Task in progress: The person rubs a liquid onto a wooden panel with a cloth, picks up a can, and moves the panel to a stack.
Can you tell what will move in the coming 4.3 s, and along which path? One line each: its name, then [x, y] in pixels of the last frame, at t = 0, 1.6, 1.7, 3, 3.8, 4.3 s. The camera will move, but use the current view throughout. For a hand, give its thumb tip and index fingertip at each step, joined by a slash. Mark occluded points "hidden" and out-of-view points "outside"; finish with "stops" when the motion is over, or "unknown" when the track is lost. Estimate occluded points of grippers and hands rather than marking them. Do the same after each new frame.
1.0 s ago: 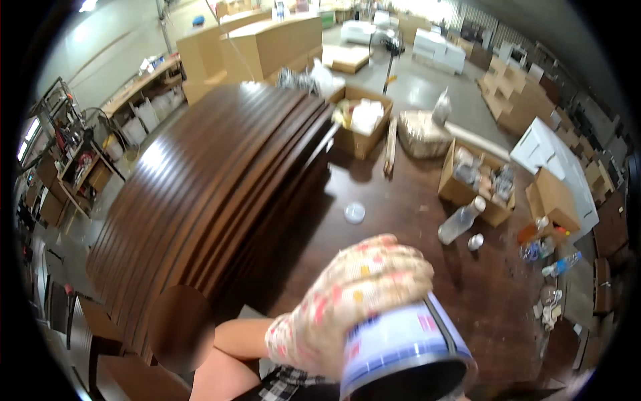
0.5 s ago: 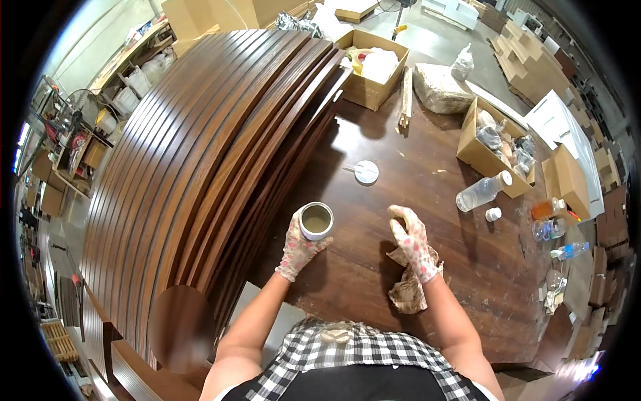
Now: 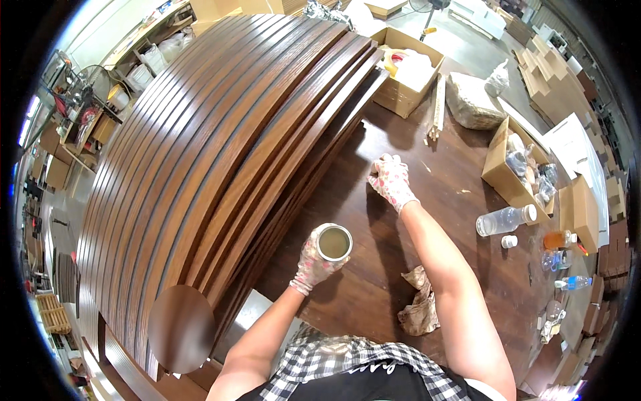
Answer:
open blue and white metal can: [333, 245] [337, 242] [338, 241] [334, 237] [377, 326] [384, 263]
left hand: [347, 258]/[331, 227] [349, 255]/[339, 218] [348, 254]/[339, 217] [349, 252]/[333, 208] [395, 300]/[395, 272] [386, 289]/[382, 221]
right hand: [372, 179]/[375, 172] [404, 249]/[394, 245] [409, 248]/[397, 244] [398, 262]/[391, 258] stops

